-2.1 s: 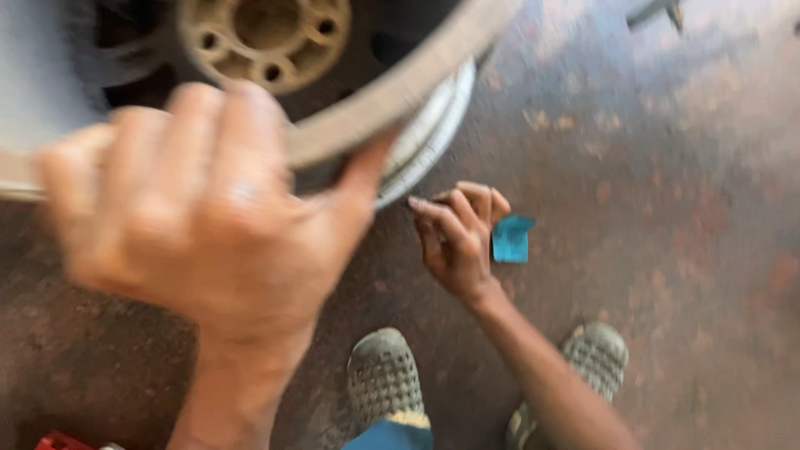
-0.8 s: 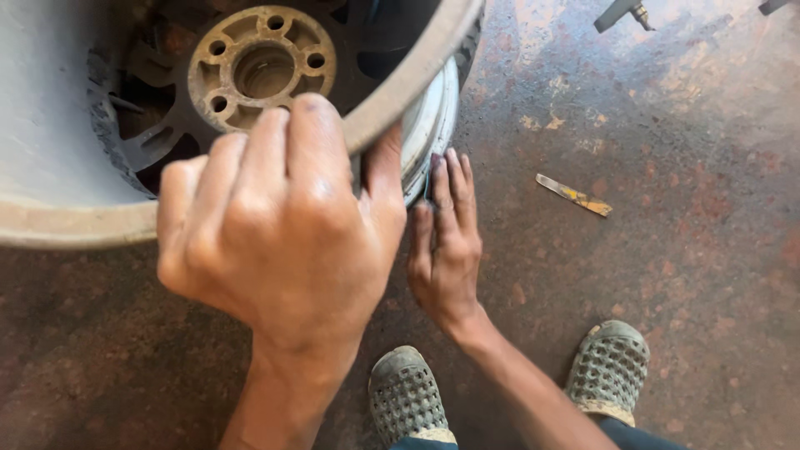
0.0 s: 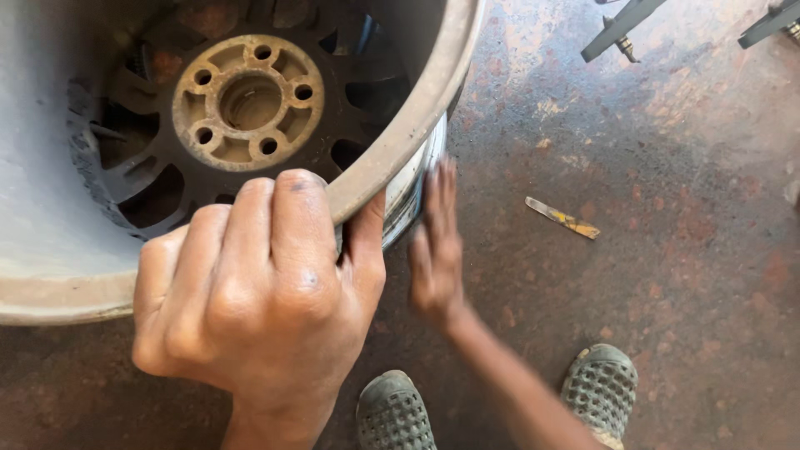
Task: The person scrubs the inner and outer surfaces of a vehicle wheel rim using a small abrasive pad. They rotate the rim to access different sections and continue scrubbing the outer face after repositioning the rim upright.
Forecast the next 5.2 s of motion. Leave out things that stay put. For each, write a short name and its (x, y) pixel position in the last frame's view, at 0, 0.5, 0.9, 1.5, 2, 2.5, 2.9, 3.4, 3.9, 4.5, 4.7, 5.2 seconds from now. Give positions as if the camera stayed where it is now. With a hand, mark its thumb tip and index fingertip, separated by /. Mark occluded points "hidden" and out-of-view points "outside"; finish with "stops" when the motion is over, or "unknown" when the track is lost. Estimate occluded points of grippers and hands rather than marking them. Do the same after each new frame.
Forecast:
metal wheel rim: (231, 125) (222, 99) (167, 73) (263, 142) (245, 119) (247, 132) (257, 137) (252, 136) (257, 132) (270, 116) (270, 109) (262, 128)
left hand: (362, 174)/(302, 219) (383, 193)/(335, 230) (381, 206)/(335, 208) (393, 232)/(273, 279) (420, 139)/(316, 192) (405, 164)/(305, 230) (411, 170)/(304, 235) (410, 164)/(307, 234) (414, 166)/(313, 232) (320, 203)/(225, 224) (323, 215)/(199, 247) (404, 153)/(310, 233)
right hand: (417, 228)/(437, 167) (435, 156)/(435, 128) (424, 220)/(434, 183) (473, 131)/(460, 108) (444, 181)/(446, 142) (444, 118)/(431, 117) (443, 117)/(430, 122) (423, 231)/(433, 185) (448, 132)/(440, 113) (456, 134)/(448, 123) (440, 191)/(450, 149) (486, 131)/(487, 80)

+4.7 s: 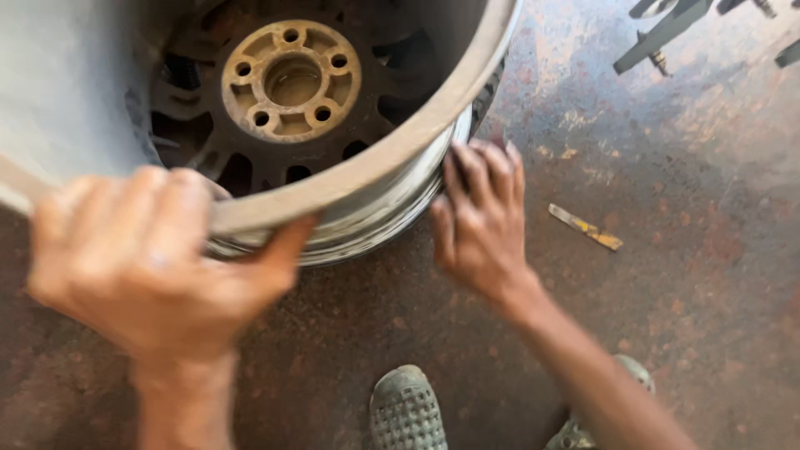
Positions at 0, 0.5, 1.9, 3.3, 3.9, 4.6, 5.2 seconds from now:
metal wheel rim: (262, 106) (246, 121) (242, 96) (238, 127) (241, 135) (245, 136) (258, 122)
small blue-backed sandpaper piece: hidden (482, 115) (450, 263) stops
yellow metal scraper blade: (585, 226) hidden (556, 228) (540, 133) (535, 131) (501, 224) (432, 161)
left hand: (309, 210)/(189, 234) (386, 152)/(289, 225) (371, 209)/(267, 246) (368, 161)/(279, 225) (381, 159)/(289, 224) (393, 148)/(293, 203) (390, 154)/(290, 217)
right hand: (435, 196)/(450, 155) (488, 139)/(490, 89) (558, 248)/(559, 225) (461, 117)/(464, 115) (462, 123)/(460, 119) (453, 201)/(444, 189) (459, 170)/(459, 168)

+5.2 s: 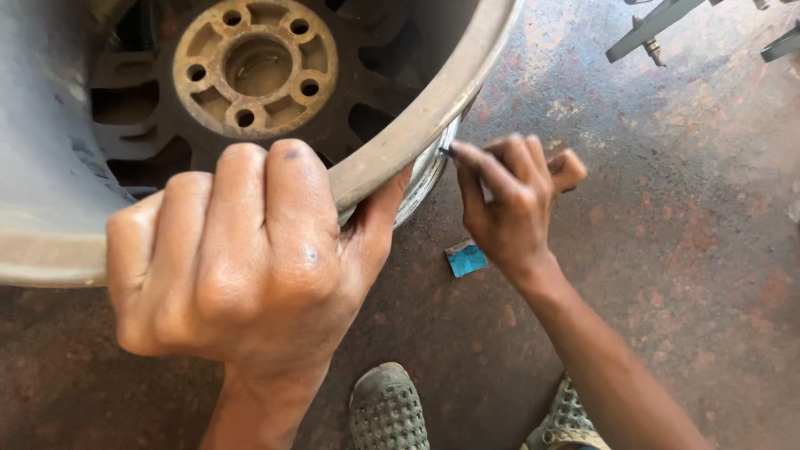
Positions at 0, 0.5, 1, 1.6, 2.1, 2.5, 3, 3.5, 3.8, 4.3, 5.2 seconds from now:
metal wheel rim: (244, 103) (242, 100) (233, 111) (221, 132) (204, 135) (215, 108) (217, 114) (245, 157) (215, 110) (216, 75) (196, 74)
small blue-backed sandpaper piece: (466, 259) (466, 259) (466, 259) (466, 259) (466, 259) (466, 259) (466, 259) (466, 259) (465, 278) (436, 141) hidden
yellow metal scraper blade: (452, 154) (576, 123) (581, 161) (550, 213) (553, 196) (568, 134) (559, 107) (509, 239) (526, 252) stops
left hand: (410, 147)/(285, 222) (396, 147)/(287, 233) (398, 153)/(282, 218) (404, 148)/(292, 219) (404, 153)/(288, 223) (408, 143)/(289, 233) (418, 146)/(292, 232) (393, 171)/(274, 182) (436, 133)/(288, 202) (432, 113)/(293, 207) (416, 123)/(288, 211)
right hand: (458, 156)/(457, 154) (466, 91)/(472, 91) (469, 115)/(465, 119) (466, 137)/(464, 124) (456, 114)/(461, 126) (466, 121)/(457, 109) (447, 84)/(460, 68) (501, 226)/(512, 194) (479, 283)/(459, 255) (472, 162)/(460, 122) (466, 135)/(445, 115)

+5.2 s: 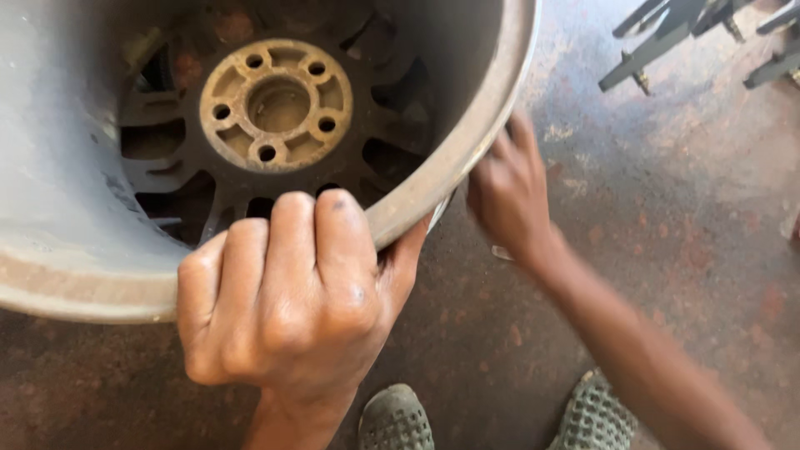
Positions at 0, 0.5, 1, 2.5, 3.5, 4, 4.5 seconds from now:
metal wheel rim: (256, 131) (266, 120) (265, 125) (264, 161) (216, 185) (226, 153) (238, 161)
left hand: (445, 167)/(332, 246) (439, 170)/(325, 258) (424, 170)/(320, 263) (447, 218)/(337, 286) (434, 149)/(347, 199) (437, 146)/(350, 204) (429, 158)/(365, 202)
right hand: (473, 161)/(452, 143) (466, 117)/(455, 105) (460, 168)/(453, 139) (463, 128)/(457, 109) (481, 127)/(448, 110) (494, 166)/(455, 142) (462, 153)/(457, 133)

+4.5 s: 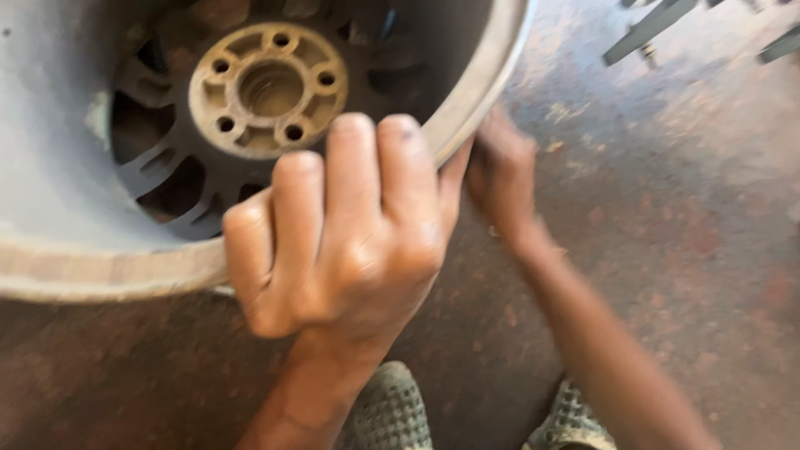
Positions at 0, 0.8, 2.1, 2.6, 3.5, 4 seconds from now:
metal wheel rim: (244, 115) (257, 109) (238, 104) (231, 97) (231, 125) (219, 126)
left hand: (428, 117)/(366, 161) (427, 124)/(346, 174) (423, 110)/(363, 170) (386, 96)/(376, 143) (408, 167)/(296, 241) (420, 163)/(293, 238)
right hand: (465, 132)/(460, 111) (459, 160)/(463, 117) (487, 142)/(459, 112) (464, 188)/(458, 164) (475, 160)/(449, 141) (463, 116)/(451, 108)

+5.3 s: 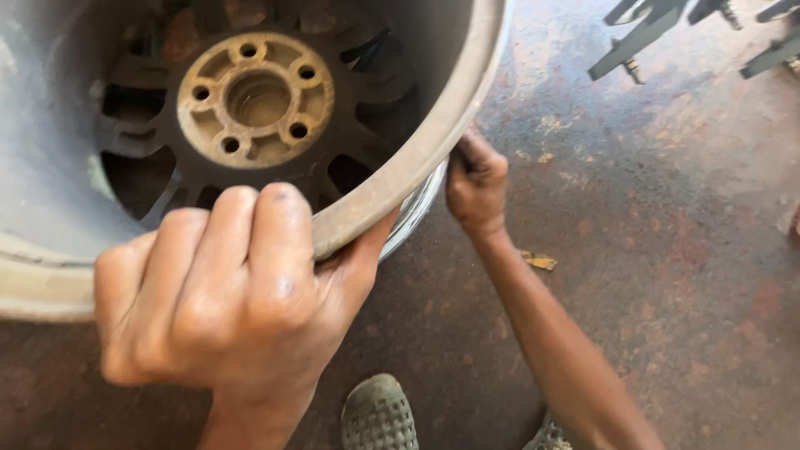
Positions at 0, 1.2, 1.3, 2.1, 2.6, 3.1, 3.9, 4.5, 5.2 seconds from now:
metal wheel rim: (238, 125) (200, 117) (197, 115) (210, 89) (245, 101) (228, 95) (220, 101) (217, 118) (218, 128)
left hand: (396, 177)/(282, 266) (396, 152)/(281, 241) (394, 155)/(279, 243) (403, 138)/(288, 236) (409, 163)/(286, 241) (396, 167)/(282, 243) (402, 155)/(284, 247) (415, 156)/(293, 239) (359, 191)/(245, 255)
right hand: (450, 153)/(438, 121) (454, 159)/(424, 140) (443, 139)/(431, 116) (447, 153)/(489, 118) (469, 86)/(464, 75) (445, 129)/(451, 104) (460, 82)/(459, 66) (435, 139)/(440, 121) (434, 43)/(432, 34)

